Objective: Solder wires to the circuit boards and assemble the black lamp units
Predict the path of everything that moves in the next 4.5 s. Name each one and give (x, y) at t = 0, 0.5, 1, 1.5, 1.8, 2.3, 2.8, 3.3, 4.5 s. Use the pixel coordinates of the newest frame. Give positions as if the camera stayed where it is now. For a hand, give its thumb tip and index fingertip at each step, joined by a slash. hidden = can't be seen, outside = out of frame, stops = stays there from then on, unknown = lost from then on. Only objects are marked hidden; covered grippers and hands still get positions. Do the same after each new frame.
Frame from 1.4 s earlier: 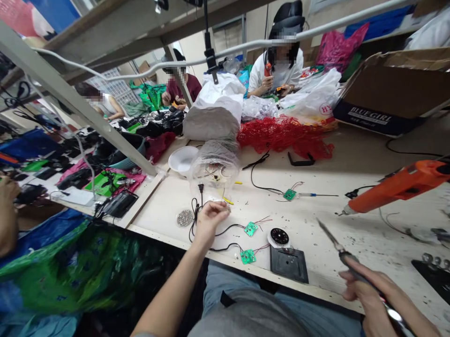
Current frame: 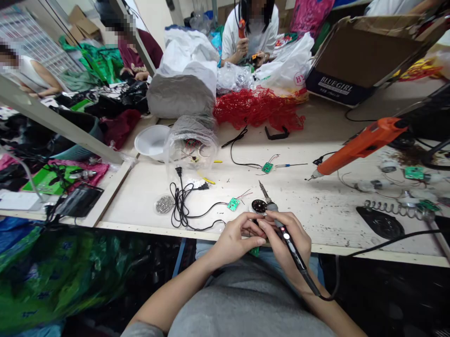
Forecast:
soldering iron: (283, 232) (299, 223) (329, 239) (326, 243) (320, 240) (316, 238) (317, 237) (329, 241) outside
green circuit board with red wires: (255, 250) (252, 249) (249, 249) (253, 248) (254, 248) (254, 248) (255, 247) (257, 247) (248, 223)
left hand: (269, 242)/(264, 220) (263, 227)/(255, 231) (260, 220)/(255, 231) (259, 220)/(256, 230) (259, 221)/(257, 231) (258, 222)/(257, 231) (258, 223)/(257, 231) (260, 222)/(259, 232) (263, 218)/(261, 222)
right hand: (267, 221)/(265, 214) (281, 212)/(280, 205) (310, 229)/(301, 216) (305, 233)/(295, 227) (299, 230)/(290, 226) (297, 227)/(288, 224) (296, 225)/(287, 223) (307, 228)/(298, 224) (424, 247)/(414, 243)

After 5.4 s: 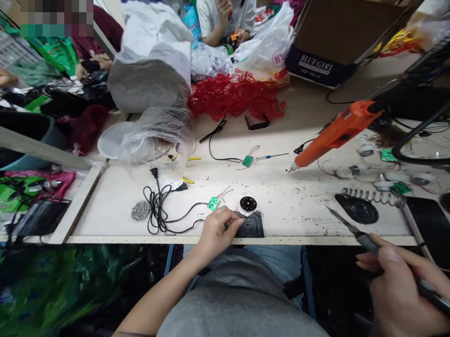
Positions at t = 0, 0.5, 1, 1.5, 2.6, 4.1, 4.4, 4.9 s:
soldering iron: (383, 256) (280, 211) (270, 214) (296, 221) (313, 243) (322, 246) (324, 246) (327, 247)
left hand: (241, 219)/(240, 225) (247, 225)/(244, 235) (243, 227)/(239, 237) (246, 221)/(244, 232) (248, 221)/(246, 231) (253, 225)/(247, 219) (242, 227)/(241, 230) (245, 222)/(249, 231)
right hand: (388, 244)/(382, 236) (270, 204)/(265, 197) (260, 208)/(255, 199) (279, 211)/(275, 203) (289, 226)/(280, 228) (299, 229)/(290, 230) (301, 229)/(293, 230) (304, 230)/(294, 229)

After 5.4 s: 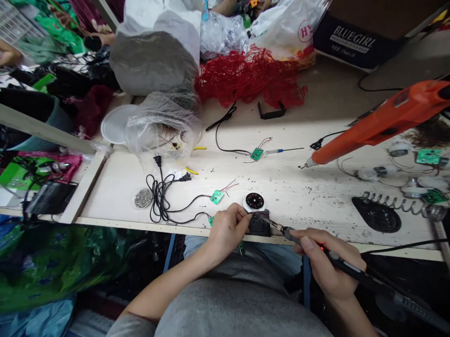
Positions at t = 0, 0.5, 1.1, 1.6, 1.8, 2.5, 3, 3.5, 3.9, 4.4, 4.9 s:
soldering iron: (325, 253) (314, 248) (315, 246) (313, 245) (311, 246) (330, 254) (312, 251) (277, 246) (271, 241) (269, 240) (275, 243)
green circuit board with red wires: (241, 249) (241, 250) (240, 250) (240, 250) (239, 250) (239, 249) (240, 235) (253, 225) (252, 224) (248, 226) (247, 226)
round black and silver LED lamp head: (255, 201) (255, 201) (255, 201) (255, 201) (255, 201) (255, 201) (257, 198) (248, 194) (246, 192) stops
thin solder wire: hidden hidden hidden hidden hidden hidden hidden hidden hidden (135, 165) (152, 152)
left hand: (250, 214)/(245, 221) (249, 214)/(246, 221) (249, 214)/(246, 222) (248, 215)/(245, 221) (249, 215)/(245, 221) (248, 215)/(245, 220) (256, 208)/(250, 212) (252, 209)/(249, 207) (249, 210)/(249, 212) (132, 164)/(136, 162) (158, 153)/(154, 150)
right hand: (302, 234)/(290, 233) (291, 229)/(281, 230) (294, 230)/(284, 230) (292, 230)/(282, 231) (291, 230)/(282, 232) (307, 236)/(297, 235) (291, 232)/(289, 224) (266, 234)/(264, 226) (257, 231)/(257, 223) (254, 228)/(257, 219) (261, 229)/(267, 226)

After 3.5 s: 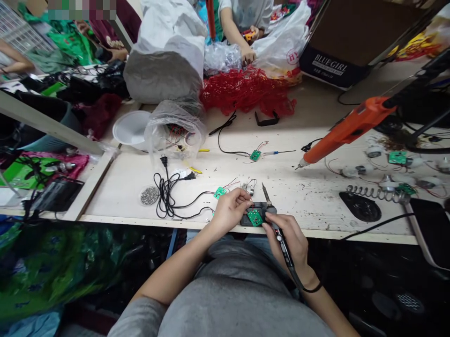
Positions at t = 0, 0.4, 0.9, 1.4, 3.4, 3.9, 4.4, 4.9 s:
soldering iron: (277, 231) (271, 227) (270, 225) (275, 227) hidden (284, 228) (271, 224) (267, 223)
green circuit board with red wires: (255, 217) (253, 216) (250, 217) (249, 217) (249, 217) (250, 218) (250, 215) (247, 211)
white plastic bowl: (132, 129) (132, 129) (132, 129) (132, 129) (136, 133) (134, 152) stops
thin solder wire: hidden hidden (143, 164) (158, 153) outside hidden hidden hidden
left hand: (253, 202)/(250, 201) (250, 204)/(251, 205) (141, 163)/(145, 161) (163, 154)/(159, 152) outside (258, 219)/(253, 219) (253, 217)/(248, 213) (254, 220)/(245, 219)
right hand: (266, 223)/(265, 213) (259, 220)/(258, 211) (256, 216)/(259, 207) (262, 217)/(267, 213) unknown

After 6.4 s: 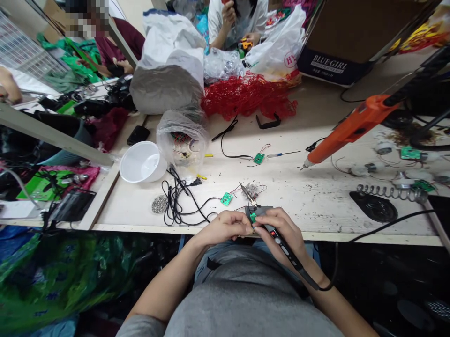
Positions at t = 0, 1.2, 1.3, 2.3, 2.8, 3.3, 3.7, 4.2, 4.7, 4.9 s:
soldering iron: (276, 236) (313, 281) (313, 279) (310, 276) (311, 275) (393, 269) outside (443, 262) (348, 281) (322, 277)
left hand: (256, 232)/(248, 233) (248, 229)/(246, 235) (247, 230)/(247, 235) (246, 232)/(248, 235) (247, 232)/(248, 235) (246, 229)/(247, 233) (252, 225)/(248, 232) (246, 229)/(248, 234) stops
right hand: (260, 226)/(256, 220) (296, 264)/(284, 254) (295, 263)/(284, 253) (292, 257)/(282, 252) (292, 257)/(282, 249) (365, 241)/(360, 232) (436, 241)/(428, 237) (416, 232)/(409, 235) (324, 258)/(319, 249) (298, 256)/(289, 248)

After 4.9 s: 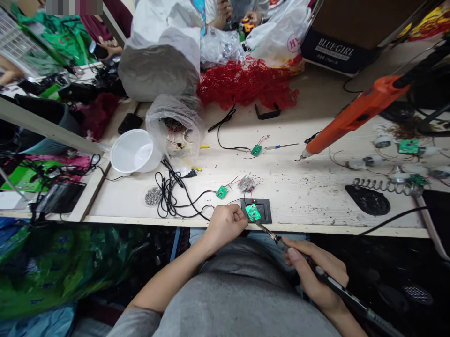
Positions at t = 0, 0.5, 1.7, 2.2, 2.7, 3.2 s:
soldering iron: (314, 268) (306, 261) (311, 266) (310, 267) (282, 233) (272, 225)
thin solder wire: (247, 219) (247, 219) (248, 219) (248, 219) (248, 220) (205, 191)
left hand: (241, 220)/(243, 223) (241, 220)/(242, 223) (242, 221)/(242, 223) (241, 221)/(242, 223) (242, 221)/(243, 223) (200, 185)/(203, 188)
right hand: (291, 248)/(283, 240) (284, 241)/(276, 235) (289, 248)/(282, 240) (289, 248)/(281, 240) (270, 218)/(264, 209) (259, 214)/(261, 208)

